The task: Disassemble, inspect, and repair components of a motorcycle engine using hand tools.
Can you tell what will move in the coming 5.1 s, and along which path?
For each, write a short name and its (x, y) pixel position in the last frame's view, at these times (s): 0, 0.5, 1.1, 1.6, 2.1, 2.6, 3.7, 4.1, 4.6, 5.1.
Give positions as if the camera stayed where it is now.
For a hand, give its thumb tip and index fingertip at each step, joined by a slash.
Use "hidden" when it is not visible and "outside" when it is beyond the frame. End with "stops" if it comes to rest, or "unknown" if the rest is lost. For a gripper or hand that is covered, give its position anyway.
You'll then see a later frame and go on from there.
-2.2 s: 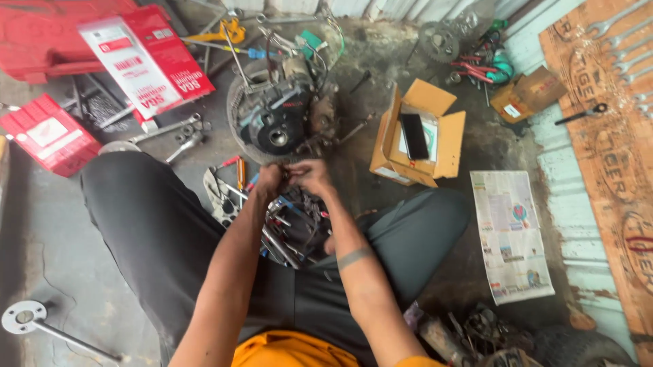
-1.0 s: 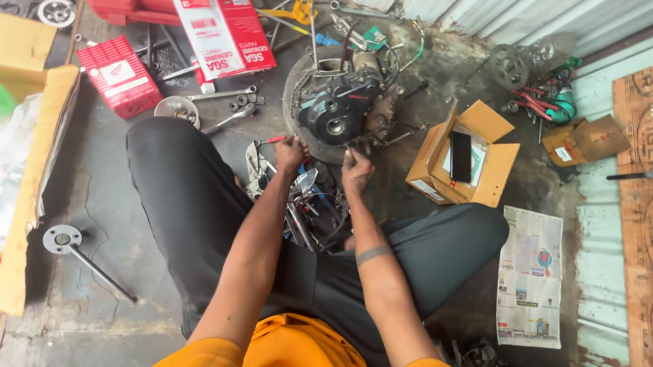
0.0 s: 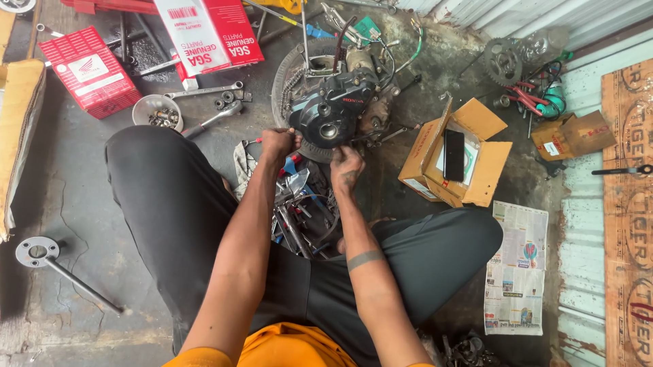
T-handle socket wrench: hidden hidden hidden hidden hidden hidden (300, 208) (300, 208) (295, 211) (285, 175)
grey rag: (244, 166) (244, 166) (244, 166) (244, 166) (244, 166) (244, 166) (253, 133) (224, 163) stops
silver combination spanner: hidden hidden hidden hidden hidden hidden (273, 190) (273, 190) (277, 214) (270, 209)
left hand: (294, 127)/(297, 131) (295, 132)/(290, 127) (288, 130)/(289, 131) (304, 171)/(305, 166) (318, 166)/(321, 164) (305, 165)/(307, 165) (246, 154)/(238, 154) (261, 167)/(260, 162) (287, 207)/(283, 202) (279, 154)/(270, 155)
right hand: (337, 147)/(337, 148) (339, 150)/(339, 150) (332, 155)/(329, 158) (306, 205)/(311, 198) (304, 223)/(311, 221) (279, 219)/(285, 219) (264, 165)/(265, 154) (276, 205)/(277, 194) (308, 189)/(302, 178) (327, 170)/(324, 148)

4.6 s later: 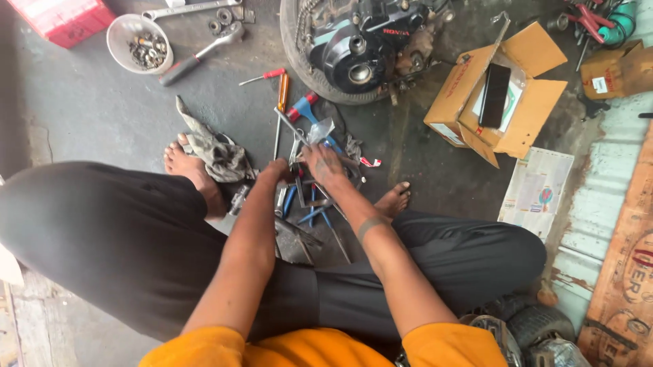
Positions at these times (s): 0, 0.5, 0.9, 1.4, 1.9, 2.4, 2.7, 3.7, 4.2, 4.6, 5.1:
T-handle socket wrench: (300, 187) (289, 161) (327, 213) (465, 182) (451, 171) (443, 175) (439, 159) (437, 163) (452, 183) (458, 178) (457, 163)
silver combination spanner: (281, 199) (272, 186) (272, 186) hidden hidden hidden hidden hidden hidden hidden hidden
left hand: (291, 181)/(286, 174) (280, 129)/(269, 128) (317, 181)/(315, 174) (444, 103)/(442, 101) (432, 100)/(419, 77) (446, 139)/(449, 137) (456, 146)/(461, 151) (456, 149)/(464, 162) (459, 152)/(465, 170) (466, 152)/(477, 169) (468, 152)/(480, 171)
right hand: (315, 166)/(309, 154) (341, 156)/(338, 128) (332, 224)/(335, 200) (477, 252)/(483, 236) (460, 246)/(470, 232) (465, 245)/(471, 234) (471, 225)/(429, 226) (447, 227)/(420, 210) (442, 283)/(499, 264) (462, 261)/(468, 249) (462, 234)/(484, 238)

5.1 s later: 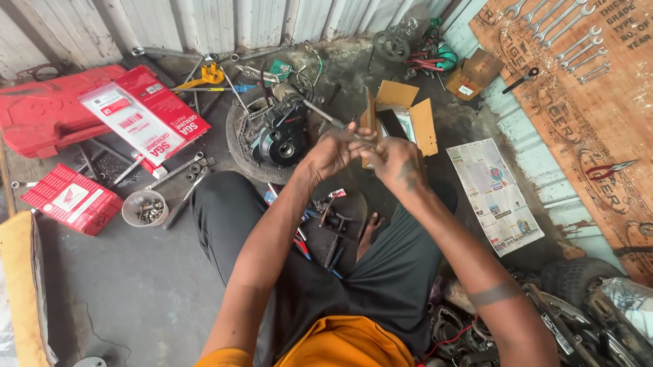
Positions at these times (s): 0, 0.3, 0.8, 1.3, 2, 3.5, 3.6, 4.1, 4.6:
T-handle socket wrench: (341, 126) (336, 128) (337, 130) (319, 123) (308, 170) (292, 178) (296, 183) (291, 178) (292, 173)
left hand: (352, 126)/(368, 132) (353, 127)/(364, 134) (346, 124)/(364, 129) (323, 128)/(338, 132) (272, 152)/(278, 152) (290, 168)/(292, 170) (292, 169)/(294, 169) (293, 168)/(301, 166) (301, 177)/(307, 165)
right hand: (365, 153)/(376, 149) (368, 148)/(366, 138) (371, 149)/(372, 175) (356, 157)/(347, 150) (341, 188)/(334, 181) (313, 215)/(318, 196) (315, 209)/(320, 182) (330, 195)/(327, 210) (320, 192)/(322, 182)

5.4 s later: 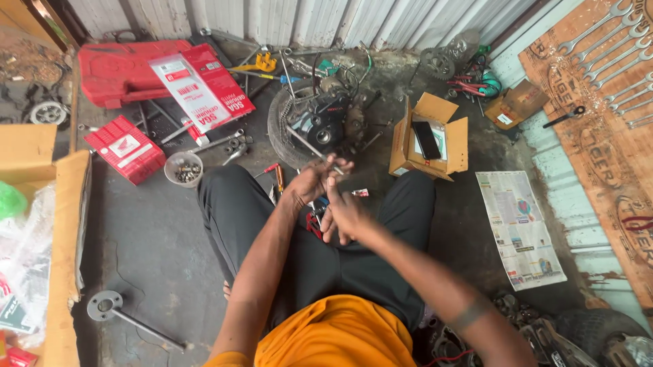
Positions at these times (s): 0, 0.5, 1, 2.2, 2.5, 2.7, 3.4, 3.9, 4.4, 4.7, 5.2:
T-handle socket wrench: (316, 153) (313, 155) (307, 151) (325, 146) (321, 143) (316, 147) (320, 134) (329, 136) (328, 132) (326, 133) (332, 140)
left hand: (327, 158)/(336, 157) (316, 152)/(326, 153) (307, 149)/(318, 148) (326, 137)/(336, 142) (321, 132)/(331, 137) (319, 133)/(328, 137) (326, 132)/(335, 139) (329, 124)/(335, 133) (331, 125)/(338, 129) (330, 128)/(337, 132) (332, 132)/(339, 134)
right hand: (337, 172)/(336, 199) (329, 187)/(341, 165) (315, 173)/(321, 163) (343, 182)/(335, 163) (338, 173)/(333, 155) (332, 178)/(329, 157) (335, 163)/(340, 147) (343, 146)/(343, 180) (337, 154)/(343, 148) (338, 160)/(343, 167) (348, 165)/(350, 146)

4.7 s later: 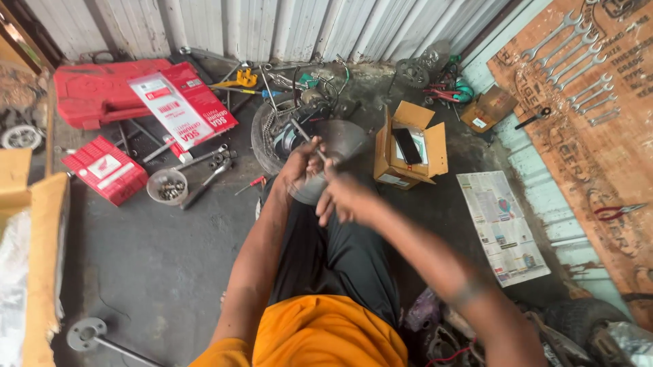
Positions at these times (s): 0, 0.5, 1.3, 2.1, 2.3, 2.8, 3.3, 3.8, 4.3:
T-handle socket wrench: (314, 147) (321, 153) (337, 140) (337, 131) (341, 135) (337, 129) (340, 132) (345, 169) (299, 198)
left hand: (318, 142)/(325, 146) (319, 146)/(327, 147) (342, 138)/(348, 143) (341, 129)/(349, 132) (342, 129)/(349, 131) (344, 127)/(352, 130) (342, 130)/(348, 133) (343, 162)/(353, 163) (286, 170)/(290, 168)
right hand: (327, 170)/(333, 177) (338, 175)/(339, 157) (352, 167)/(363, 163) (360, 145)/(362, 173) (358, 158)/(371, 141) (351, 153)/(351, 142) (361, 154)/(360, 139) (364, 198)/(365, 183) (310, 223)/(314, 211)

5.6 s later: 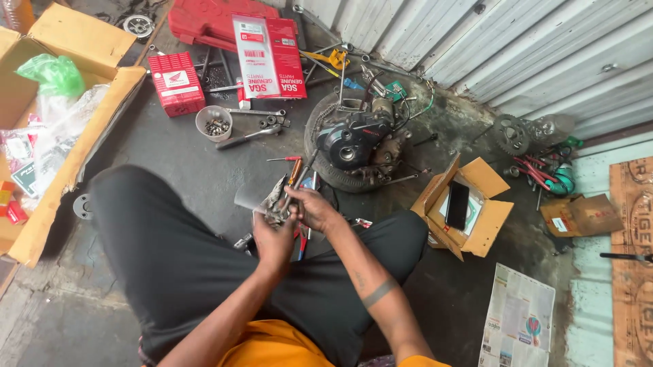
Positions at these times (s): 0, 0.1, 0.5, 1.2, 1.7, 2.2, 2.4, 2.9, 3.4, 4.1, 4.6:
T-handle socket wrench: (296, 188) (302, 183) (298, 186) (293, 189) (291, 192) (291, 184) (289, 191) (297, 187) (300, 188) (304, 198) (308, 209)
left hand: (281, 206)/(277, 212) (286, 217)/(268, 212) (297, 215)/(277, 204) (283, 239)/(271, 235) (286, 225)/(273, 221) (282, 222)/(282, 234) (269, 207)/(257, 213) (296, 248)/(281, 227) (282, 223)/(292, 198) (286, 198)/(289, 169) (322, 174)/(322, 171)
right hand: (287, 188)/(287, 194) (291, 184)/(290, 190) (293, 182)/(290, 187) (295, 171)/(291, 176) (290, 176)/(288, 184) (294, 170)/(289, 174) (291, 173)/(288, 177) (302, 168)/(297, 173) (301, 170)/(295, 172) (300, 178)/(296, 184) (299, 224)/(292, 222)

